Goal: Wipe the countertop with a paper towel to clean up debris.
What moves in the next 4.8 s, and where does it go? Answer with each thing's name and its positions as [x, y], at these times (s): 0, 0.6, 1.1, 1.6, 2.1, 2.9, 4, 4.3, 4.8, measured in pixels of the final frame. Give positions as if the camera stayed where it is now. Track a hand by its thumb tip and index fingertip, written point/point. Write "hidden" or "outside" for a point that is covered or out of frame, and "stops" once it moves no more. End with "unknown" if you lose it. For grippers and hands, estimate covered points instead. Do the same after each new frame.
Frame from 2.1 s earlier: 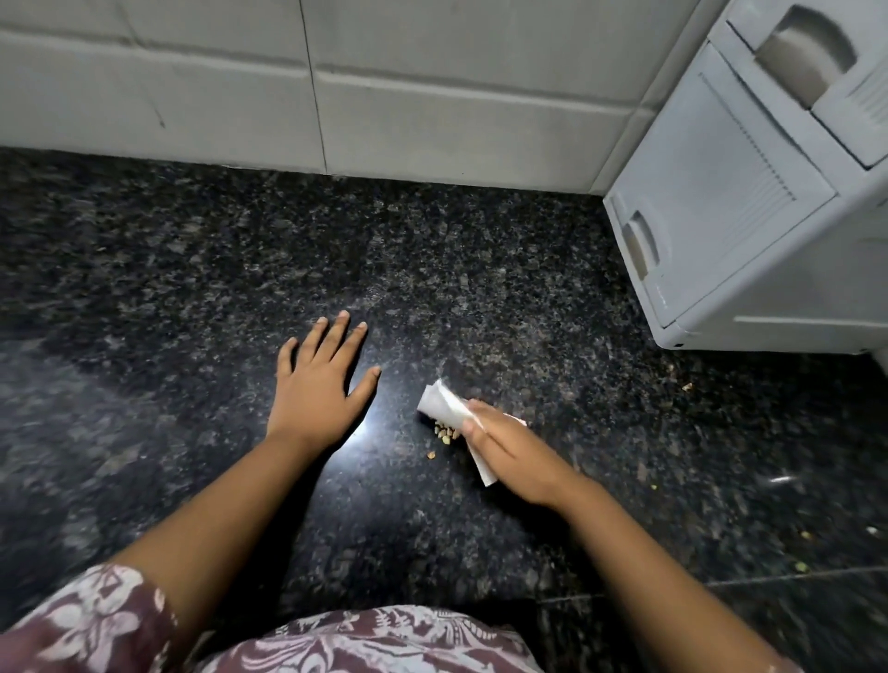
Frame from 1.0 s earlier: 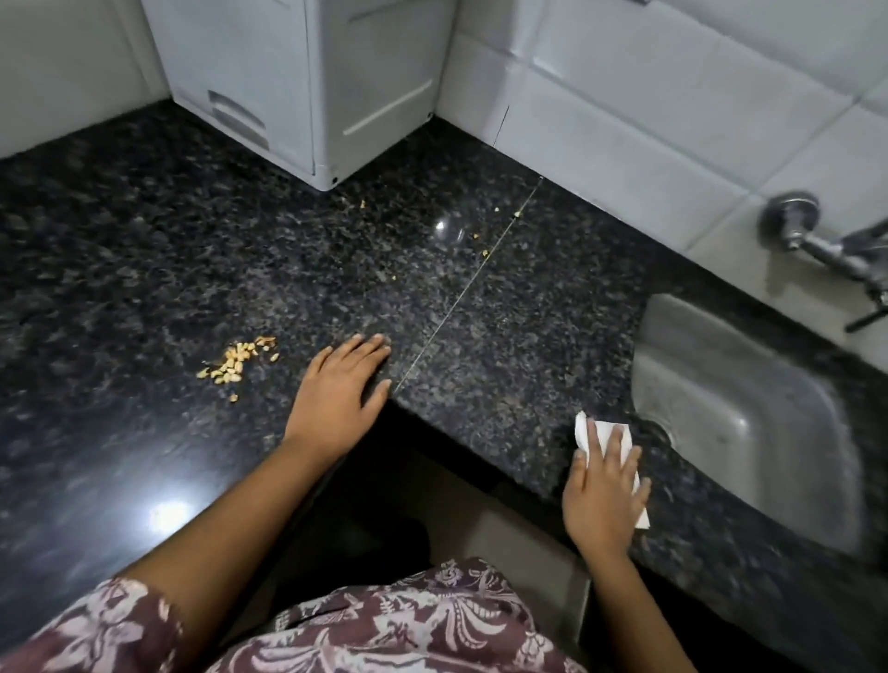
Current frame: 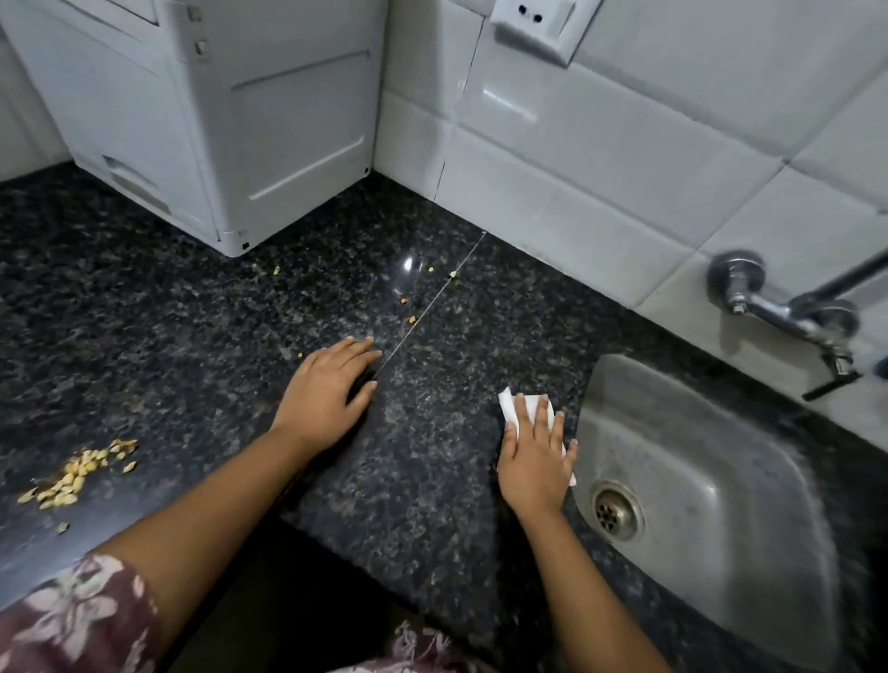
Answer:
white paper towel: [533, 420] [585, 297] [541, 281] [484, 238] [465, 212] [414, 196] [476, 265] [387, 256] [381, 260]
left hand: [374, 383]/[375, 353] [366, 320]/[356, 304] [365, 320]/[356, 307] [287, 289]/[277, 281] [289, 295]/[288, 284] [286, 293]/[288, 286] [282, 298]/[283, 289] stops
right hand: [513, 425]/[524, 396] [572, 293]/[586, 287] [524, 276]/[540, 260] [469, 226]/[463, 213] [465, 217]/[468, 197] [382, 194]/[385, 181] [462, 262]/[471, 251] [386, 253]/[385, 256] [346, 263]/[343, 247]

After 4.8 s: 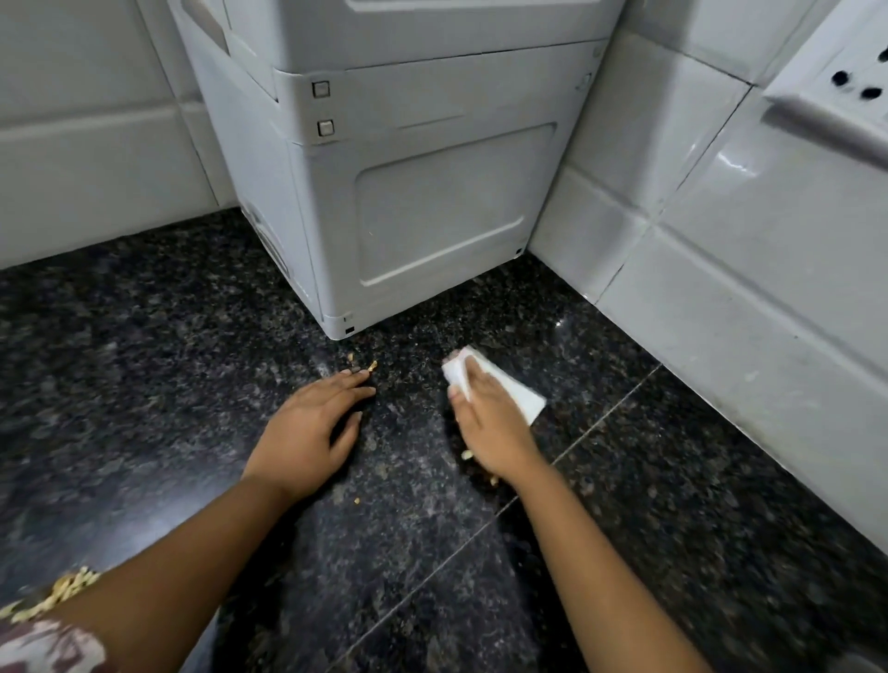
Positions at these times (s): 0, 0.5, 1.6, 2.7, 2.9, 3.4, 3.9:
white paper towel: [499, 386] [548, 298] [772, 627] [500, 487] [659, 660] [535, 662] outside
left hand: [359, 414]/[371, 394] [359, 413]/[372, 393] [345, 557]/[334, 490] [338, 557]/[331, 492] [312, 650]/[319, 563] outside/[194, 639] outside/[185, 649]
right hand: [452, 383]/[458, 353] [515, 278]/[526, 278] [714, 583]/[749, 557] [502, 501]/[509, 486] outside/[667, 640] [481, 628]/[523, 575] outside/[398, 655]

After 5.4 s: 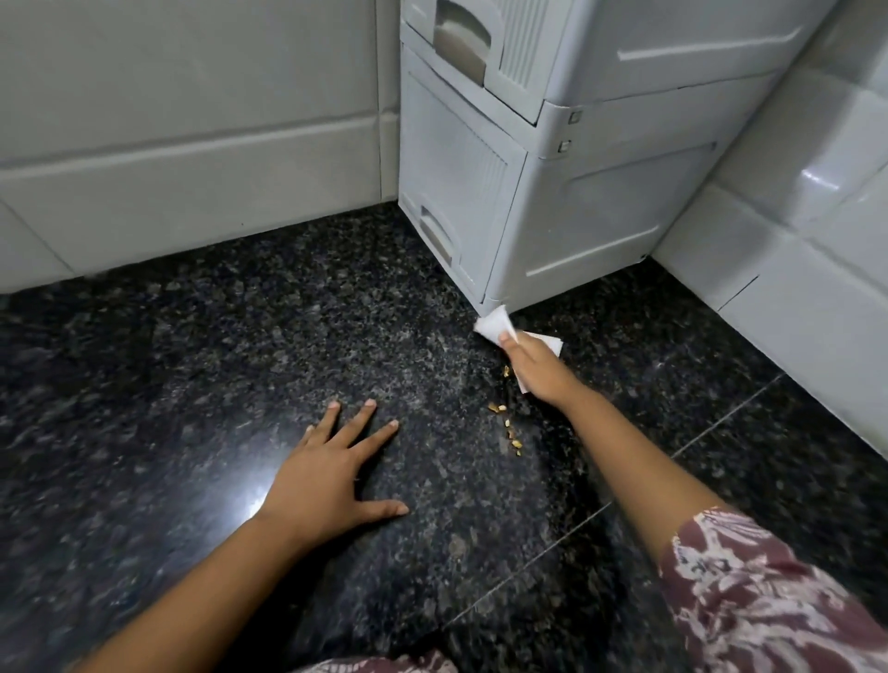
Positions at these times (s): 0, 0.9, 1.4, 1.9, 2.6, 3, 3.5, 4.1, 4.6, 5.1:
white paper towel: [511, 337] [516, 465] [517, 453] [451, 396] [335, 391] [286, 534] [442, 492] [373, 504] [468, 542] [318, 460]
pile of yellow crumbs: [313, 494] [313, 494] [313, 494] [313, 494] [313, 494] [302, 555] [310, 545] stops
left hand: [408, 508]/[400, 415] [231, 601]/[211, 497] [196, 651]/[176, 547] [198, 641]/[179, 545] [193, 637]/[176, 545] stops
right hand: [501, 335]/[487, 338] [484, 449]/[506, 428] [501, 447]/[508, 445] [453, 393]/[460, 398] [324, 397]/[323, 388] [283, 541]/[273, 511] [399, 491]/[421, 476] [379, 504]/[367, 550] [420, 538]/[451, 494] [290, 489]/[288, 445]

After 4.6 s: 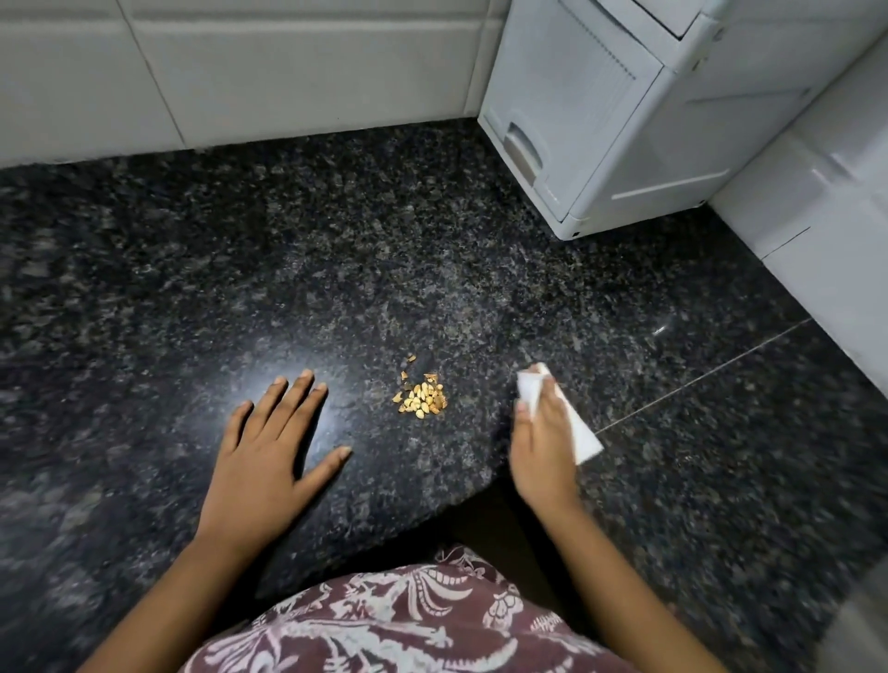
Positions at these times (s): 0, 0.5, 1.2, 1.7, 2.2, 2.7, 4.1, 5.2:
white paper towel: [558, 407] [428, 334] [555, 596] outside outside outside outside [529, 516]
black-lined trash can: hidden hidden hidden outside outside outside outside [409, 586]
left hand: [344, 446]/[323, 385] [346, 445]/[325, 383] [373, 530]/[404, 502] outside outside outside outside [320, 667]/[326, 598]
right hand: [521, 399]/[539, 373] [409, 352]/[399, 320] [605, 588]/[569, 558] outside outside outside outside [540, 524]/[516, 533]

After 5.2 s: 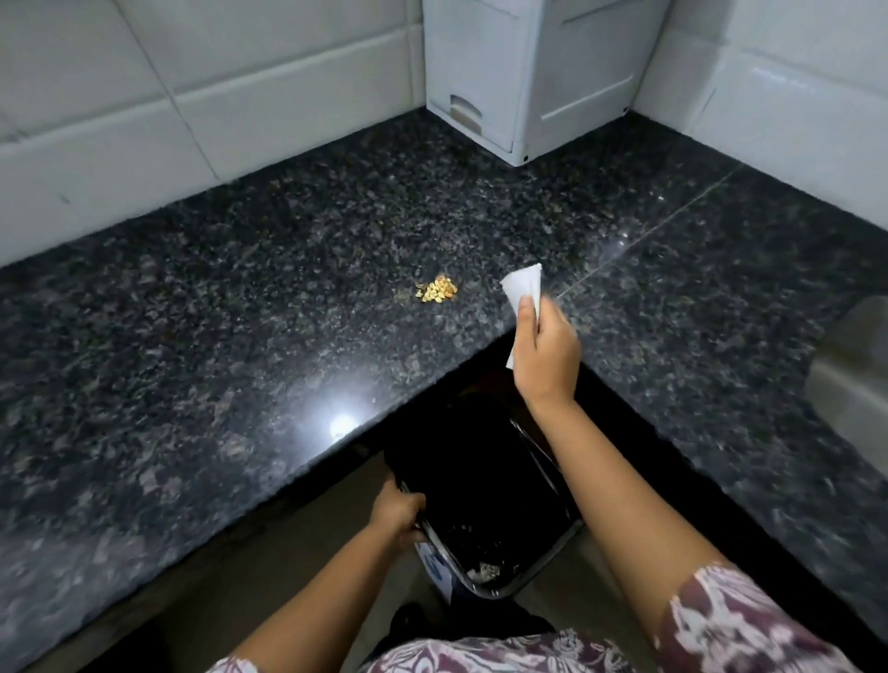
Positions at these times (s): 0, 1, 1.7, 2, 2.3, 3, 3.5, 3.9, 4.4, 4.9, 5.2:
white paper towel: [522, 298] [422, 351] [472, 334] [488, 310] [470, 247] [449, 377] [498, 511] outside stops
black-lined trash can: [483, 500] [485, 475] [481, 478] [488, 482] [496, 475] [488, 492] [512, 553] outside outside outside outside
left hand: [418, 509]/[410, 471] [419, 485]/[403, 452] [424, 482]/[408, 453] [424, 480]/[407, 450] [426, 480]/[422, 458] [424, 482]/[411, 455] [439, 548]/[433, 471] outside/[517, 600] outside outside outside
right hand: [529, 297]/[519, 319] [429, 346]/[415, 335] [497, 307]/[486, 299] [477, 311]/[474, 288] [451, 242]/[450, 222] [447, 384]/[420, 360] [505, 562]/[517, 505] outside outside outside outside

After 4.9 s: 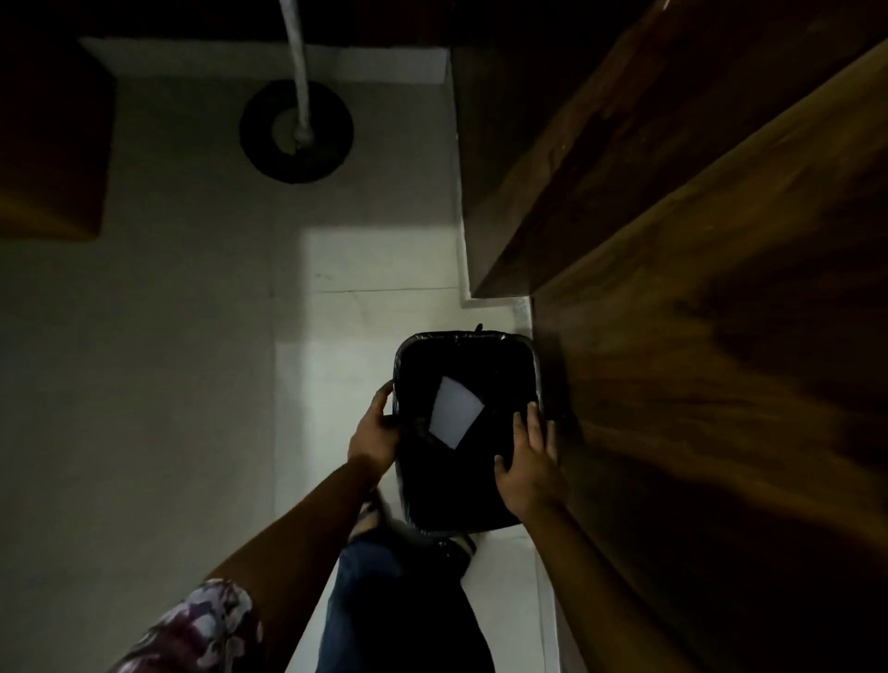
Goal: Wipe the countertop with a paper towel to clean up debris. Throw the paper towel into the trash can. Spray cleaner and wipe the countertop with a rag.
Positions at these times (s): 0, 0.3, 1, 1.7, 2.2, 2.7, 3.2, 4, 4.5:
black-lined trash can: [465, 430] [472, 428] [471, 412] [471, 412] [471, 412] hidden hidden hidden hidden
left hand: [410, 424]/[402, 384] [412, 423]/[402, 380] [252, 639]/[284, 585] unknown
right hand: [498, 452]/[519, 408] [505, 453]/[524, 408] [489, 609]/[504, 501] unknown

